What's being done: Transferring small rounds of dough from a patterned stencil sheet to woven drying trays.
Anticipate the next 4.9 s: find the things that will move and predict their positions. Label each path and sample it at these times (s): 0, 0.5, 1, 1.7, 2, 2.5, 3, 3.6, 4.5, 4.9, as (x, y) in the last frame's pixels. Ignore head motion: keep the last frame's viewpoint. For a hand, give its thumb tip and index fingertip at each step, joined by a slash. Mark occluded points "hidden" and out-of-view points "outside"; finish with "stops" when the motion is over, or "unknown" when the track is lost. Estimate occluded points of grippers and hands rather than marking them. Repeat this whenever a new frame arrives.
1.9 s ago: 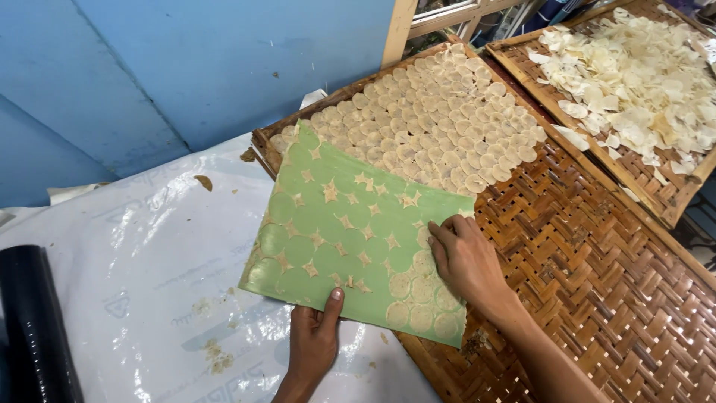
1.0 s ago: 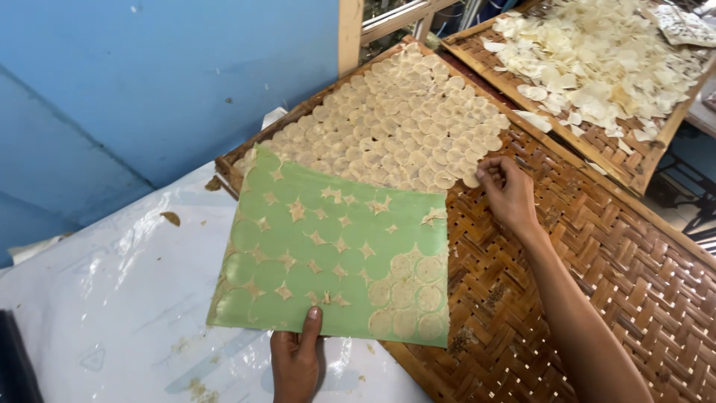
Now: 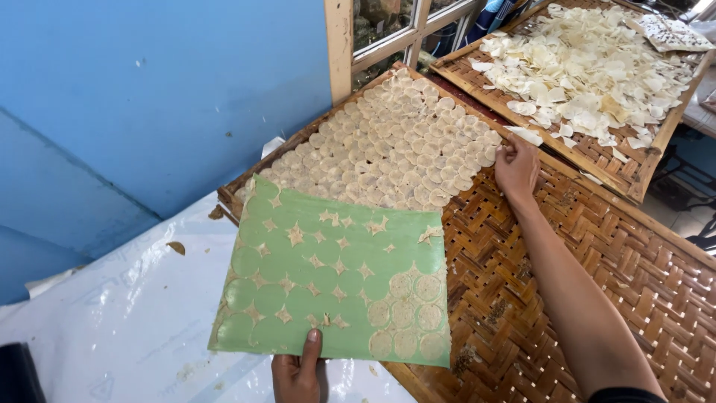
green plastic sheet: (333, 274) (317, 282) (317, 283) (323, 282) (327, 273) (335, 275) (333, 275) (326, 283) (331, 279) (335, 277)
thin dough round: (401, 284) (401, 284) (397, 291) (463, 208) (503, 153) (507, 144) stops
thin dough round: (379, 313) (379, 313) (379, 313) (379, 313) (379, 313) (379, 313) (379, 313) (381, 317) (443, 241) (514, 162)
left hand: (314, 339)/(318, 328) (307, 344)/(318, 345) (306, 345)/(317, 342) (309, 344)/(316, 340) (313, 337)/(304, 316) (317, 336)/(303, 312) (317, 337)/(322, 333) (312, 345)/(323, 347) (313, 347)/(320, 343) (317, 341)/(312, 322)
right hand: (501, 148)/(505, 140) (408, 281)/(392, 270) (393, 291)/(398, 285) (471, 208)/(470, 201) (502, 154)/(504, 152) (515, 138)/(516, 139) (471, 189)/(469, 180) (380, 324)/(379, 313) (453, 242)/(450, 232) (521, 161)/(521, 160)

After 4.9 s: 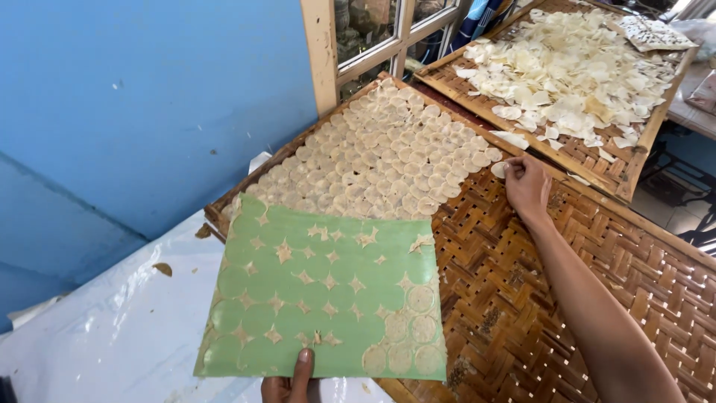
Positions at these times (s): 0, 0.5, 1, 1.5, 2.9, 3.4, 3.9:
thin dough round: (500, 169) (508, 157) (502, 162) stops
thin dough round: (421, 298) (421, 298) (421, 298) (415, 300) (477, 203) (492, 166) (483, 174)
left hand: (306, 361)/(302, 341) (309, 362)/(302, 339) (303, 363)/(311, 364) (300, 365)/(308, 366) (307, 363)/(302, 343) (308, 362)/(305, 342) (305, 365)/(319, 362)
right hand: (506, 169)/(507, 168) (519, 152)/(518, 154) (464, 230)/(461, 221) (413, 304)/(415, 290) (485, 202)/(486, 198) (500, 163)/(501, 158) (462, 226)/(459, 214)

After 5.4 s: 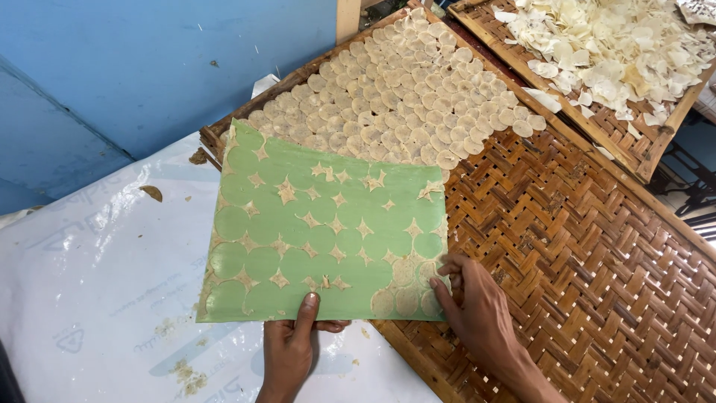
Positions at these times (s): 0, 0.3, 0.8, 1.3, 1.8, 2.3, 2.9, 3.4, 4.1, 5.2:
green plastic sheet: (327, 231) (327, 233) (328, 231) (328, 232) (335, 229) (331, 227) (310, 226) (312, 227) (319, 229) (322, 222)
thin dough round: (431, 273) (431, 275) (432, 277) (483, 182) (510, 132) stops
thin dough round: (432, 302) (432, 302) (432, 302) (432, 302) (432, 302) (432, 302) (425, 286) (433, 288) (498, 137) (498, 154)
left hand: (313, 299)/(328, 298) (313, 299)/(328, 298) (315, 298)/(330, 299) (314, 299)/(324, 290) (317, 293)/(321, 276) (312, 293)/(327, 289) (306, 296)/(317, 286) (308, 296)/(318, 285) (312, 294)/(311, 272) (314, 293)/(321, 279)
right hand: (436, 283)/(446, 262) (435, 280)/(443, 270) (435, 285)/(436, 275) (494, 179)/(495, 176) (520, 126)/(521, 127) (485, 175)/(482, 167) (432, 292)/(428, 277) (443, 282)/(438, 278) (503, 133)/(504, 129) (507, 161)/(512, 148)

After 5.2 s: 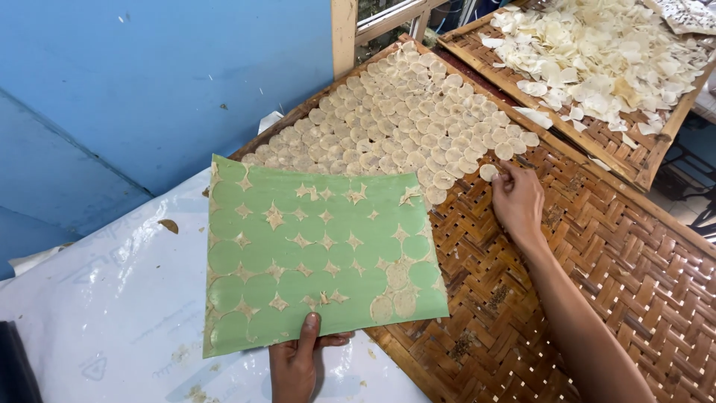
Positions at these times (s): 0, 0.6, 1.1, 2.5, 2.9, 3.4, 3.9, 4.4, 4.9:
thin dough round: (488, 172) (488, 165) (492, 156) (480, 161) (480, 161) hidden hidden hidden hidden
thin dough round: (405, 303) (405, 303) (405, 303) (394, 312) (427, 265) (491, 163) (485, 168) stops
right hand: (498, 179)/(502, 165) (492, 165)/(494, 162) (494, 150)/(501, 135) (402, 318)/(399, 302) (440, 262)/(435, 255) (488, 160)/(491, 157) (459, 192)/(456, 184) (407, 283)/(399, 271) (401, 289)/(401, 279)

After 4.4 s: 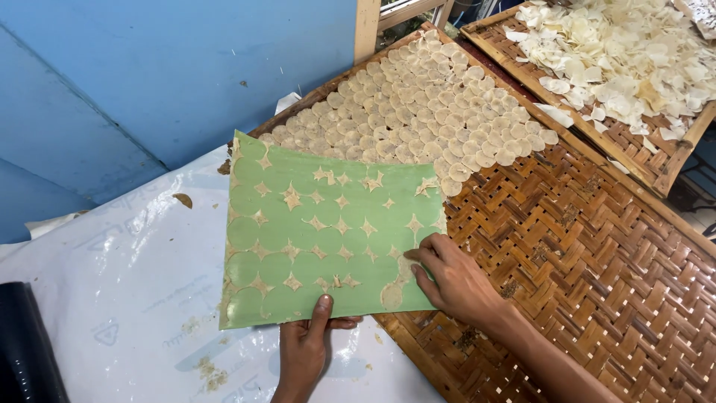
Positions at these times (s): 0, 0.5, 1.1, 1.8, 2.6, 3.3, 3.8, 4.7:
green plastic sheet: (333, 233) (333, 232) (335, 236) (338, 232) (339, 230) (339, 232) (327, 265) outside
thin dough round: (407, 266) (410, 268) (488, 183) (493, 172) (493, 172) hidden hidden hidden
thin dough round: (392, 296) (392, 296) (392, 296) (392, 296) (424, 268) (485, 179) hidden hidden
left hand: (327, 300)/(337, 293) (327, 300)/(336, 292) (327, 302)/(336, 291) (328, 299)/(336, 290) (326, 301)/(334, 292) (332, 298)/(342, 290) (241, 325)/(259, 366) outside
right hand: (419, 267)/(412, 255) (413, 271)/(414, 262) (494, 182)/(496, 176) (422, 258)/(416, 245) (428, 272)/(424, 259) (491, 174)/(496, 164) (433, 206)/(434, 188) (264, 195)/(253, 174)

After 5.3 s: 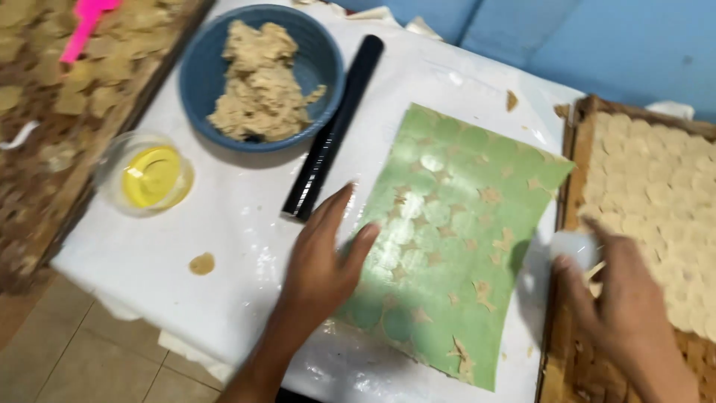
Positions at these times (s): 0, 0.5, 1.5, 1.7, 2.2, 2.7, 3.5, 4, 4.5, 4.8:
green plastic sheet: (445, 235) (440, 219) (463, 221) stops
small white round cutter: (573, 251) (484, 350) (446, 314) (397, 312) (452, 272) (445, 294) (399, 276) (430, 315) (392, 301) (425, 216)
left hand: (373, 229)/(350, 189) (344, 309)/(327, 283) (333, 293)/(339, 279) (334, 290)/(341, 280) (339, 291)/(348, 276) (349, 292)/(352, 275) (349, 294)/(355, 280) (351, 300)/(356, 287) (355, 295)/(357, 282) (355, 297)/(359, 283)
right hand: (565, 261)/(590, 225) (470, 370)/(486, 323) (425, 326)/(452, 291) (379, 329)/(401, 288) (444, 269)/(449, 250) (426, 301)/(455, 270) (383, 285)/(419, 268) (414, 316)/(453, 302) (380, 300)/(414, 287) (408, 225)/(437, 222)

